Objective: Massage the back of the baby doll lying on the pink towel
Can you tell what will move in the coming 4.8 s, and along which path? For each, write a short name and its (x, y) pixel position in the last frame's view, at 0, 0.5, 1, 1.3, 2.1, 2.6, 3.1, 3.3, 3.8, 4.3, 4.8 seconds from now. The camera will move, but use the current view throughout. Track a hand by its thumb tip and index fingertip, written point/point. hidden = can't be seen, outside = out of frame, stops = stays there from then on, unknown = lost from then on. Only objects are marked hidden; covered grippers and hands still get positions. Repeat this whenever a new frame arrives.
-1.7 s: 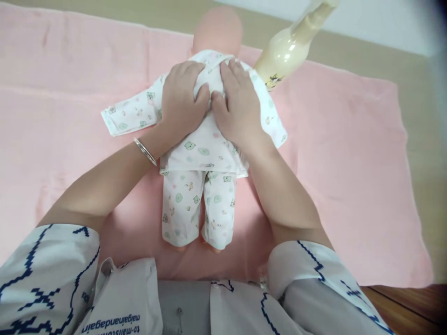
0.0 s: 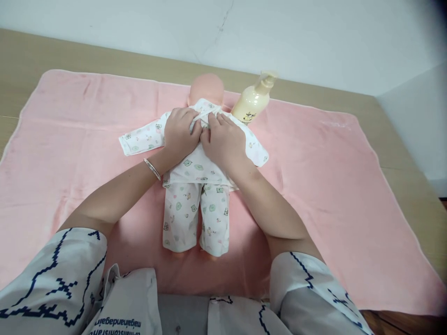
left hand: (202, 120)/(201, 116) (204, 121)/(202, 120) (202, 119)/(200, 111) (205, 121)/(204, 119) (203, 119)/(199, 111) (203, 118)/(199, 111) (199, 117)/(197, 108) (198, 118)/(196, 107) (206, 118)/(203, 107) (233, 64)/(249, 58) (224, 60)/(250, 66)
right hand: (206, 129)/(210, 113) (206, 128)/(212, 118) (203, 125)/(208, 106) (205, 125)/(207, 113) (205, 123)/(219, 108) (208, 121)/(203, 114) (203, 122)/(201, 106) (205, 122)/(201, 108) (232, 96)/(235, 67) (255, 86)/(261, 57) (249, 88)/(250, 67)

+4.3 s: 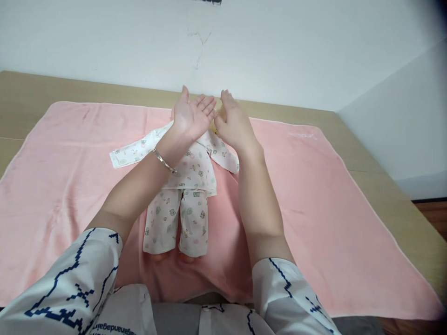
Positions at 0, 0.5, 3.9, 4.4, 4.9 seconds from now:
right hand: (214, 109)/(217, 90) (211, 111)/(212, 97) unknown

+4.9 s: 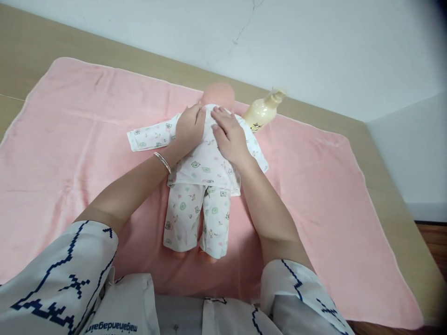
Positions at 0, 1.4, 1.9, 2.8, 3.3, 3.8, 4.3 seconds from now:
left hand: (206, 105)/(212, 111) (199, 116)/(206, 113) (209, 123)/(212, 114) (215, 123)/(212, 115) (214, 123)/(212, 114) (212, 125)/(213, 117) (211, 126)/(211, 124)
right hand: (213, 125)/(208, 111) (205, 139)/(209, 120) (217, 127)/(221, 117) (220, 127)/(220, 119) (218, 128)/(220, 115) (218, 129)/(219, 117) (217, 132)/(216, 123)

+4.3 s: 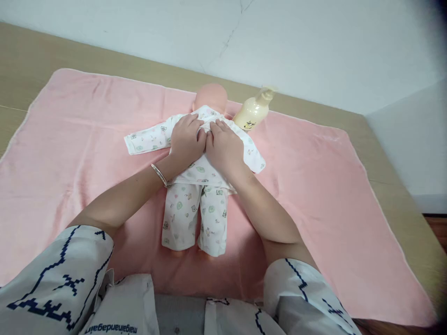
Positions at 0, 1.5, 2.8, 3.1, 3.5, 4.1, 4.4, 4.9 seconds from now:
left hand: (204, 127)/(204, 124) (206, 125)/(203, 114) (204, 124)/(199, 115) (204, 124)/(202, 114) (203, 125)/(206, 122) (204, 125)/(203, 122) (204, 125)/(200, 116) (205, 125)/(201, 115)
right hand: (210, 132)/(210, 123) (211, 132)/(214, 116) (208, 128)/(214, 115) (209, 127)/(222, 112) (208, 130)/(214, 121) (211, 130)/(216, 123) (209, 127)/(216, 113) (207, 127)/(215, 113)

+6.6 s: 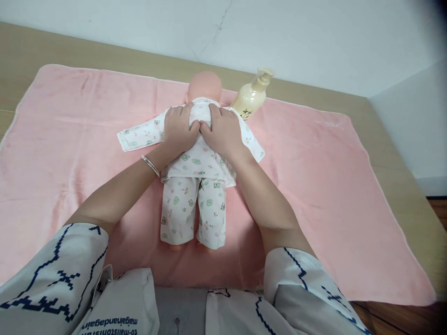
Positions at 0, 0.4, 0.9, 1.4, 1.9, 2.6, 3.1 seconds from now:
left hand: (200, 118)/(194, 106) (198, 118)/(193, 109) (193, 120)/(192, 109) (190, 114)/(191, 105) (193, 113)/(193, 107) (224, 126)/(222, 108) (223, 58)/(243, 65)
right hand: (203, 120)/(209, 107) (202, 121)/(210, 109) (202, 119)/(209, 118) (203, 120)/(198, 108) (204, 123)/(197, 104) (255, 87)/(263, 51) (245, 85)/(250, 59)

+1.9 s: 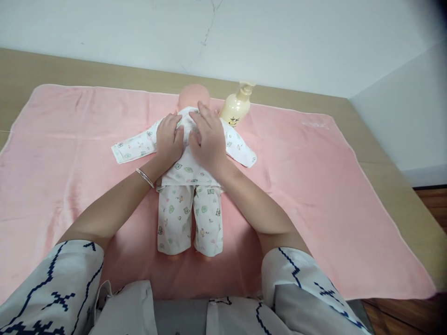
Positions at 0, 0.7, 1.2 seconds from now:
left hand: (183, 124)/(184, 118) (212, 136)/(210, 119) (208, 73)/(227, 78)
right hand: (194, 133)/(187, 116) (239, 99)/(242, 67) (229, 97)/(232, 74)

